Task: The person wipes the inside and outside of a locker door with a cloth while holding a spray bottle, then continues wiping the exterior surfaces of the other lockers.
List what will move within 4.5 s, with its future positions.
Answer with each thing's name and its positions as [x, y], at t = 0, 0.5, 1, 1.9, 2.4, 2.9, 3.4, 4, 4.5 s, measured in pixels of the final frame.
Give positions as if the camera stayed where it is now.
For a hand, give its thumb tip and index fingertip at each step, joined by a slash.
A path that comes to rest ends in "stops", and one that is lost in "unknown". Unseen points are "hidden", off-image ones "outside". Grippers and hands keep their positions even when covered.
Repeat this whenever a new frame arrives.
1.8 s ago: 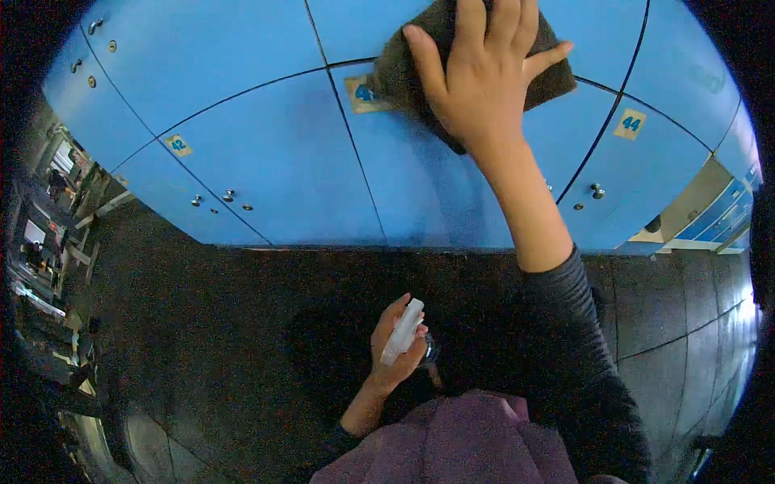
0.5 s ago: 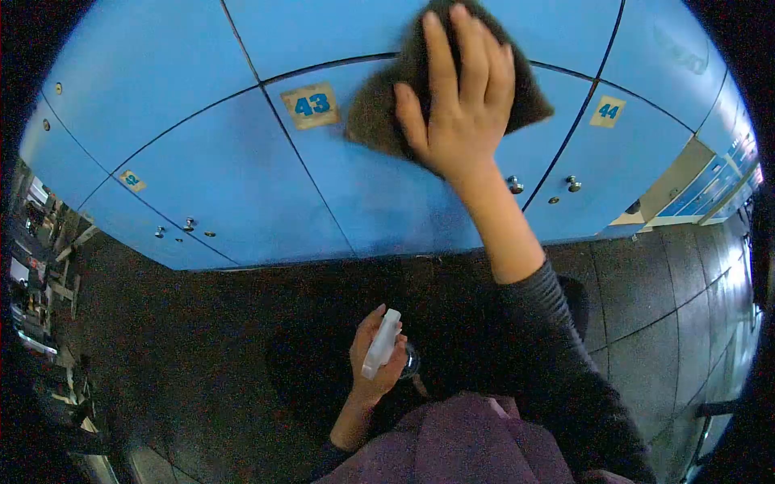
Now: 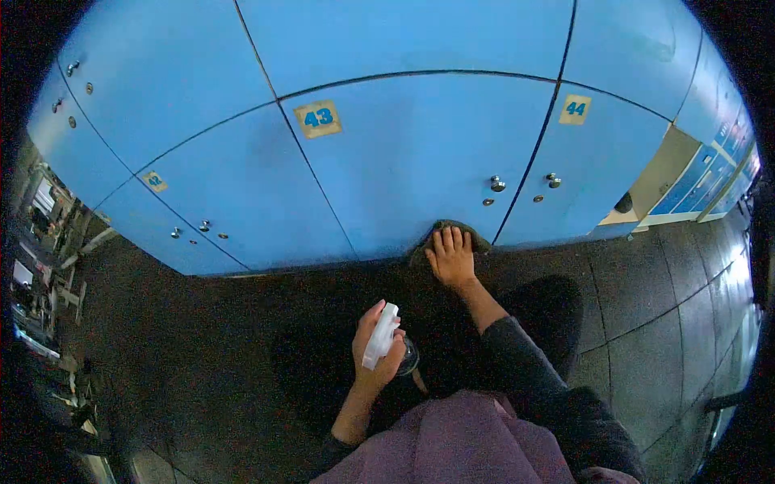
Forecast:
dark green cleaning cloth: [448, 240] [467, 77] [490, 186] [492, 190] [593, 258] [595, 308] [562, 403] [467, 354] [524, 351]
clear spray bottle with white trigger: [390, 345] [390, 348] [391, 344] [396, 340] [404, 341] [413, 385] outside [344, 438] [424, 309]
left hand: [397, 336]/[380, 304] [397, 339]/[381, 308] [399, 334]/[380, 303] [404, 329]/[387, 298] [410, 331]/[396, 297] [419, 373]/[413, 338] outside/[367, 447] [327, 430]/[253, 308] [389, 284]/[381, 241]
right hand: [426, 251]/[433, 228] [424, 75]/[468, 23] [489, 199]/[486, 172] [501, 204]/[513, 179] [610, 262]/[600, 239] [630, 303]/[613, 275] [537, 403]/[553, 357] [478, 351]/[449, 335] [518, 337]/[525, 314]

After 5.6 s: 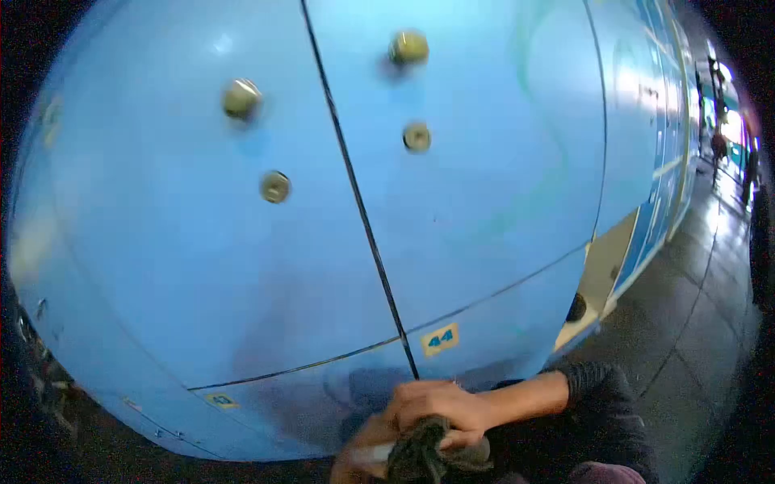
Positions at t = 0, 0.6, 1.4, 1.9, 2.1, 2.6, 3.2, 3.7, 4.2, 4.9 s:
dark green cleaning cloth: [434, 454] [531, 377] [545, 428] [542, 427] [543, 426] [626, 228] outside [554, 235] outside [484, 299]
clear spray bottle with white trigger: [373, 456] outside [524, 463] [592, 417] [567, 420] [481, 462] [491, 449] [500, 461] [496, 444] [502, 459]
left hand: [432, 435]/[436, 417] outside/[494, 448] [513, 449]/[469, 402] [590, 403]/[593, 316] [572, 408]/[565, 335] [496, 470]/[480, 447] [507, 464]/[496, 438] [512, 455]/[497, 433] [509, 454]/[499, 431] [517, 459]/[508, 437]
right hand: [435, 423]/[397, 400] [514, 385]/[502, 370] [520, 398]/[507, 388] [527, 392]/[512, 382] [535, 385]/[518, 376] [602, 248]/[621, 192] outside [539, 260]/[526, 223] outside [485, 328]/[443, 339]

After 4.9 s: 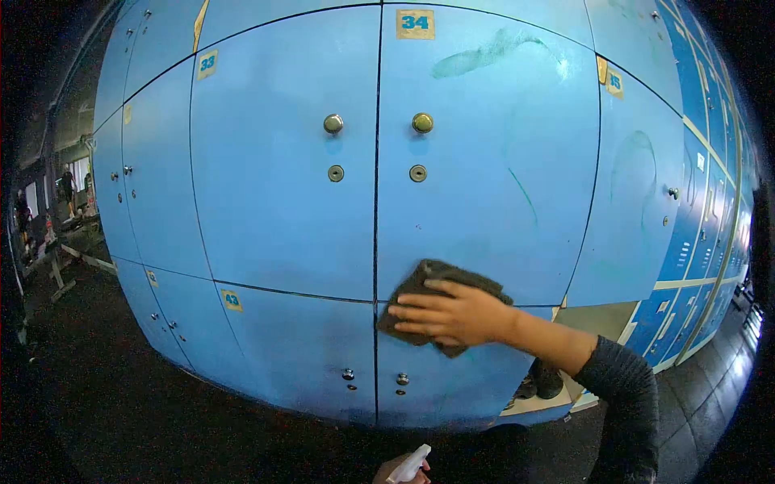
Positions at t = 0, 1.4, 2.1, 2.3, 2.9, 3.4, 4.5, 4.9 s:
dark green cleaning cloth: [444, 305] [536, 218] [584, 193] [551, 286] [577, 83] [539, 275] [541, 203] [531, 202]
clear spray bottle with white trigger: [409, 466] [405, 466] [427, 465] [422, 467] [418, 455] [414, 463] stops
left hand: [422, 474]/[424, 448] [418, 475]/[420, 449] [437, 473]/[443, 453] [434, 474]/[439, 456] [426, 472]/[429, 446] [425, 473]/[428, 447] [425, 471]/[427, 447] [419, 472]/[420, 447]
right hand: [439, 331]/[401, 316] [518, 231]/[513, 183] [557, 187]/[583, 146] [523, 294]/[543, 250] [558, 51]/[576, 23] [511, 286]/[527, 241] [510, 216]/[527, 159] [507, 212]/[507, 156]

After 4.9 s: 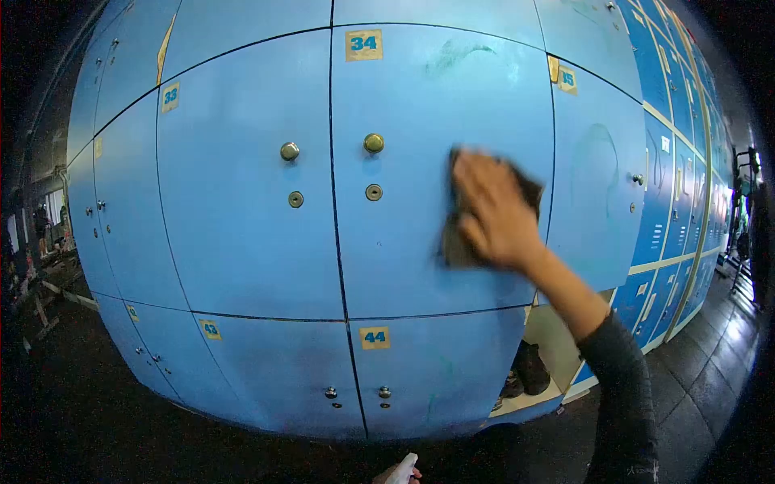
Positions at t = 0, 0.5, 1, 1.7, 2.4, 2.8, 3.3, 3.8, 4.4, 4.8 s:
dark green cleaning cloth: [487, 208] [516, 79] [468, 314] [531, 99] [448, 229] [422, 91] [417, 319] [425, 135] [422, 144] [405, 331]
right hand: [465, 220]/[458, 166] [488, 55]/[509, 23] [455, 333]/[432, 300] [512, 72]/[527, 41] [431, 247]/[403, 202] [392, 78]/[387, 33] [406, 331]/[372, 302] [404, 129]/[388, 84] [402, 139]/[387, 90] [404, 345]/[362, 320]

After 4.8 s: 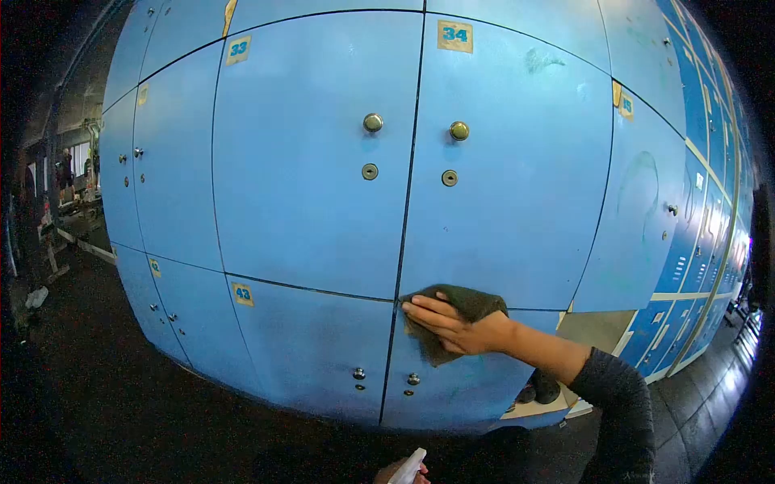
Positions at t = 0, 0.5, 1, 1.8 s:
dark green cleaning cloth: [452, 319] [442, 173] [499, 252] [466, 159]
right hand: [447, 333]/[412, 303] [414, 182]/[417, 130] [493, 249]/[492, 209] [449, 129]/[462, 116]

